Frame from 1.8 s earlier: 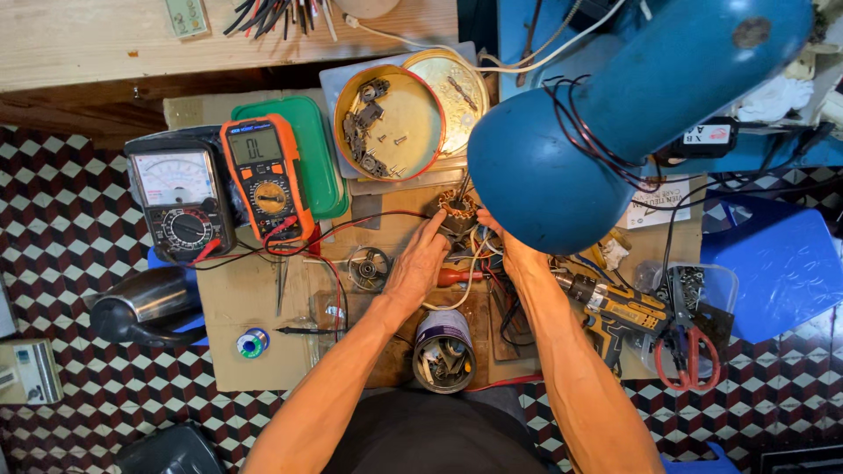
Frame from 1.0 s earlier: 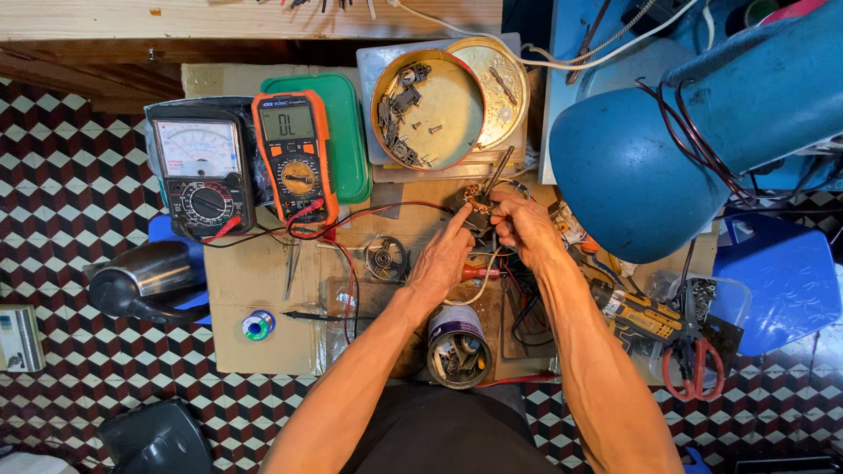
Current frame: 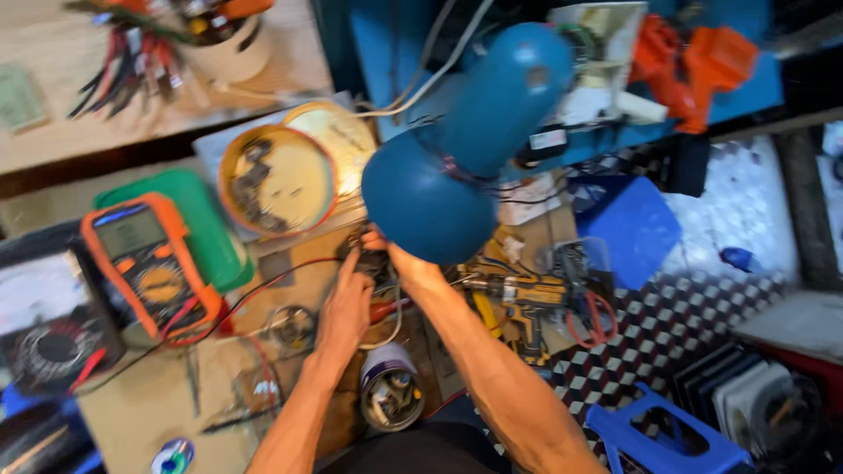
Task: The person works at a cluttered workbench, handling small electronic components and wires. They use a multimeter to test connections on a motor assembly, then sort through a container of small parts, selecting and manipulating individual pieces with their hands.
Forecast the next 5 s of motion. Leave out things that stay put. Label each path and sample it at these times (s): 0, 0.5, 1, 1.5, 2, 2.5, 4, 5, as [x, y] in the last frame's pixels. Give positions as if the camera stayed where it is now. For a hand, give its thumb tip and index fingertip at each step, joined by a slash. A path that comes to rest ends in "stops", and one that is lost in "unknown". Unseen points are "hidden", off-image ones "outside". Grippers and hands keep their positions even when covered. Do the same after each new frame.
small motor with copper windings: [365, 253] [368, 271] [368, 269] [367, 266] [367, 263] [363, 267] [325, 276] [330, 274]
left hand: [370, 290]/[368, 284] [365, 299]/[363, 292] [363, 305]/[359, 296] [361, 308]/[358, 301] [351, 260]/[350, 252] [354, 262]/[350, 252] [305, 270]/[304, 266] [305, 270]/[306, 266]
right hand: [377, 211]/[374, 206] [386, 246]/[383, 239] [366, 218]/[363, 215] [359, 227]/[357, 226] [378, 224]/[375, 230] [367, 234]/[359, 241] [370, 283]/[358, 290] [363, 284]/[359, 285]

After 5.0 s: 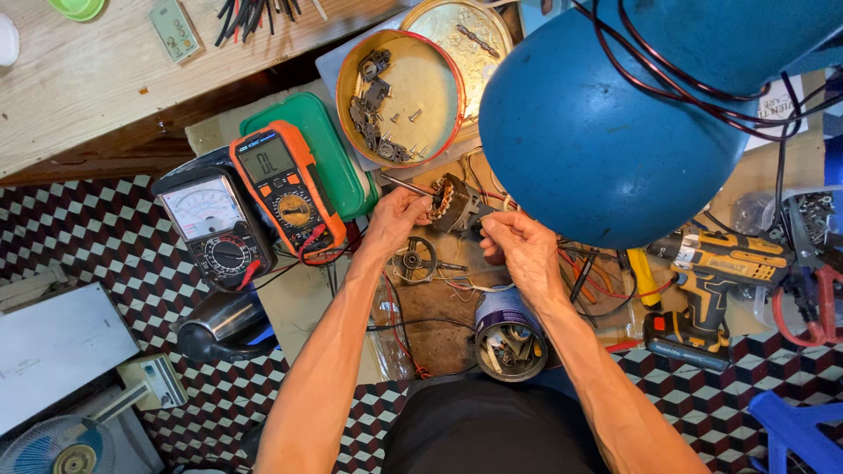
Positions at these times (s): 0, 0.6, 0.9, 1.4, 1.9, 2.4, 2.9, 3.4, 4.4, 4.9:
small motor with copper windings: [453, 205] [470, 206] [454, 217] [467, 218] [480, 220] [494, 215] stops
left hand: [428, 198]/[430, 192] [457, 209]/[455, 201] [453, 209]/[452, 197] [455, 209]/[455, 198] [472, 206]/[469, 188] [490, 205]/[486, 190] [490, 208]/[487, 195] [492, 217]/[490, 201] [496, 218]/[494, 204] [496, 222]/[494, 207]
right hand: [489, 222]/[484, 221] [501, 206]/[501, 192] [440, 201]/[440, 186] [439, 194]/[442, 182] [464, 190]/[474, 180] [491, 194]/[504, 189] [492, 199]/[502, 185] [485, 208]/[504, 189] [511, 232]/[519, 205] [500, 223]/[504, 207]

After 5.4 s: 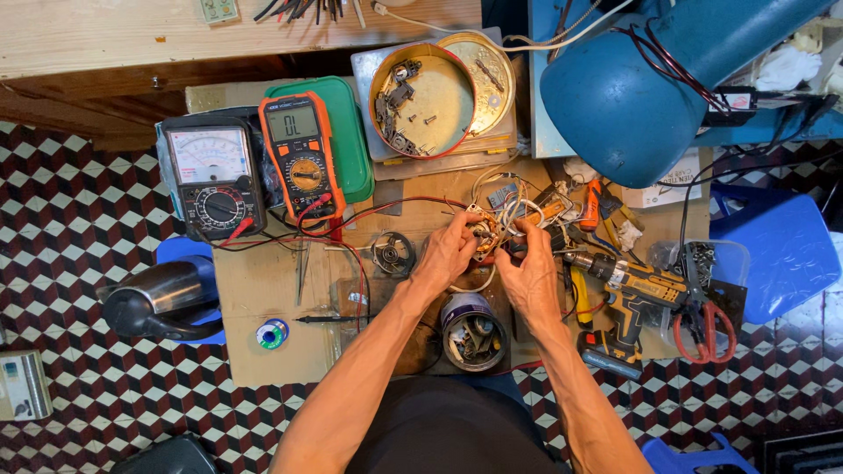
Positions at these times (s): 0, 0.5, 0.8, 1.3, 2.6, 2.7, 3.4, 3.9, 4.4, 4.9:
left hand: [472, 240]/[475, 219] [468, 239]/[467, 228] [458, 236]/[457, 223] [471, 225]/[471, 213] [481, 234]/[480, 221] [472, 237]/[474, 224] [476, 243]/[471, 227] [481, 237]/[476, 223] [459, 217]/[469, 223] [456, 219]/[464, 219]
right hand: [494, 251]/[515, 221] [466, 259]/[500, 206] [465, 258]/[500, 207] [463, 256]/[497, 207] [467, 255]/[498, 208] [465, 257]/[498, 208] [471, 257]/[499, 209] [472, 247]/[501, 199] [470, 244]/[509, 193] [466, 252]/[516, 198]

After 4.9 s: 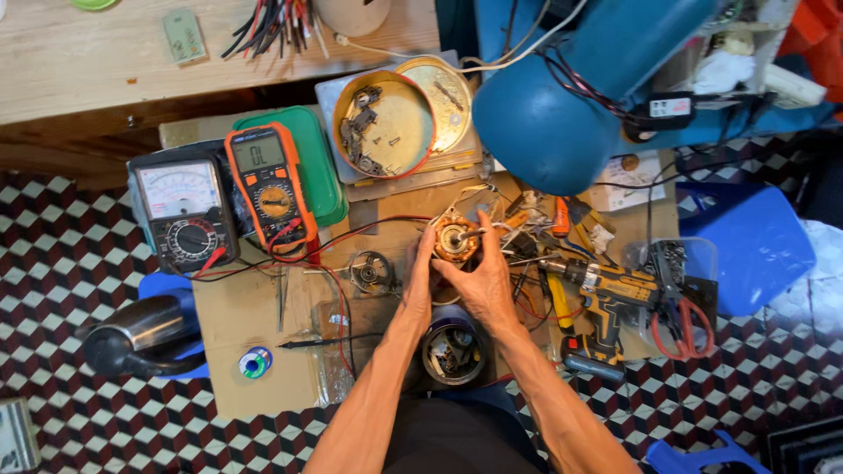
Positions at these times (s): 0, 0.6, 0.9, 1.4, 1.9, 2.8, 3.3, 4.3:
small motor with copper windings: [456, 240] [435, 212] [438, 205] [441, 203] [434, 196] stops
left hand: [424, 235]/[436, 234] [417, 193]/[428, 202] [421, 186]/[427, 200] [426, 181]/[415, 197] [498, 208]/[495, 186] [551, 187]/[543, 189] [489, 254]/[488, 254] [499, 245]/[493, 241]
right hand: [435, 266]/[481, 210] [411, 229]/[465, 196] [418, 220]/[467, 188] [424, 220]/[469, 182] [573, 298]/[576, 278] [705, 83]/[743, 29] [658, 43]/outside [557, 162]/[573, 119]

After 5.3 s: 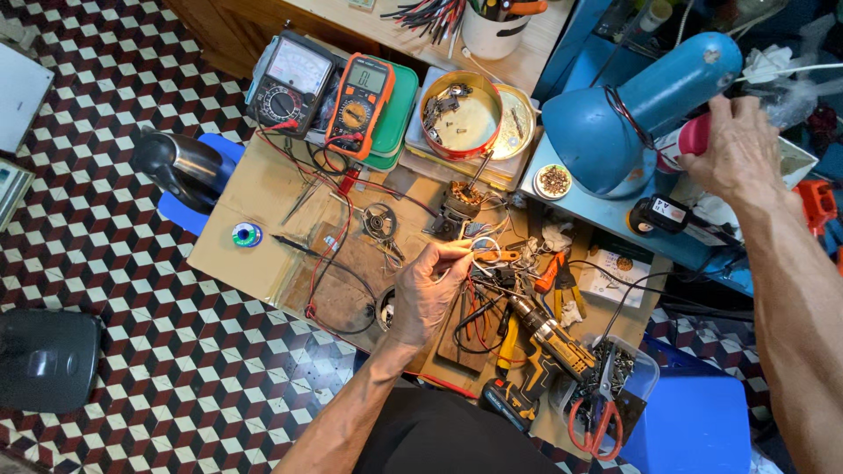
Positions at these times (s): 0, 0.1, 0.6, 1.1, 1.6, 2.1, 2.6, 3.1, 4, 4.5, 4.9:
pink and white plastic jar: [680, 147] [688, 140] [543, 284] [447, 274] [445, 281] [438, 270] [440, 273] [421, 327] [398, 281] [398, 276] [380, 265]
red jar lid: [701, 137] [714, 130] [593, 293] [471, 284] [445, 301] [470, 322] [448, 321] stops
left hand: [469, 260]/[465, 254] [461, 257]/[460, 253] [451, 254]/[460, 253] [439, 236]/[446, 240] [473, 252]/[476, 265] [450, 233]/[457, 252] [446, 242]/[458, 256] [448, 291]/[453, 300] [411, 247]/[421, 264] [380, 266]/[388, 233] [397, 289]/[393, 241]
right hand: [685, 163]/[714, 91] [703, 155]/[745, 84] [555, 286]/[613, 255] [454, 262]/[492, 261] [434, 322]/[424, 269] [455, 316]/[489, 296] [504, 341]/[497, 351] [462, 293]/[463, 284] [425, 305]/[436, 291] [420, 289]/[434, 268] [437, 283]/[427, 278]

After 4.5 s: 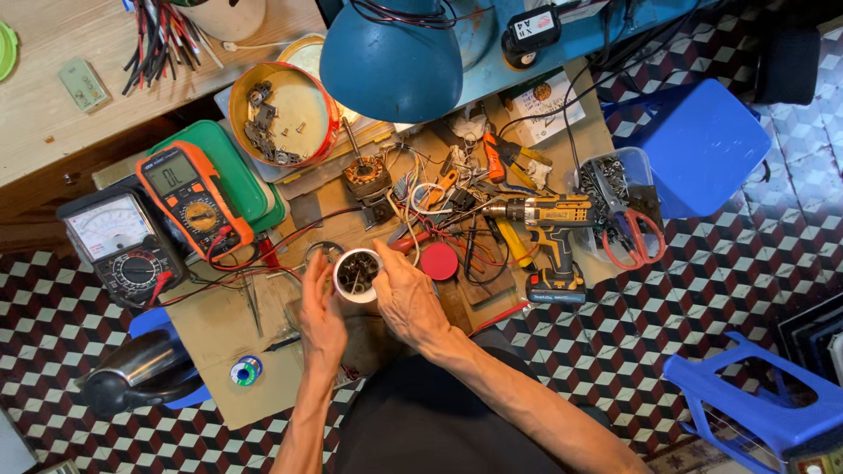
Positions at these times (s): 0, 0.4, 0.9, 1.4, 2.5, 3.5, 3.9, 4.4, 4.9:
pink and white plastic jar: [358, 275] [334, 282] [285, 297] [311, 283] [332, 277] [235, 322] [300, 286] [325, 319] [323, 371]
left hand: [337, 282]/[316, 250] [366, 287]/[323, 255] [318, 292]/[281, 282] [344, 280]/[308, 271] [363, 274]/[329, 266] [266, 313]/[223, 307] [338, 285]/[290, 266] [359, 308]/[311, 302] [356, 354]/[309, 358]
right hand: [382, 271]/[377, 241] [391, 251]/[382, 252] [518, 173]/[512, 163] [493, 172]/[491, 170] [477, 170]/[484, 171] [531, 277]/[530, 271] [631, 256]/[627, 250] [515, 212]/[502, 197] [484, 196]/[469, 184]

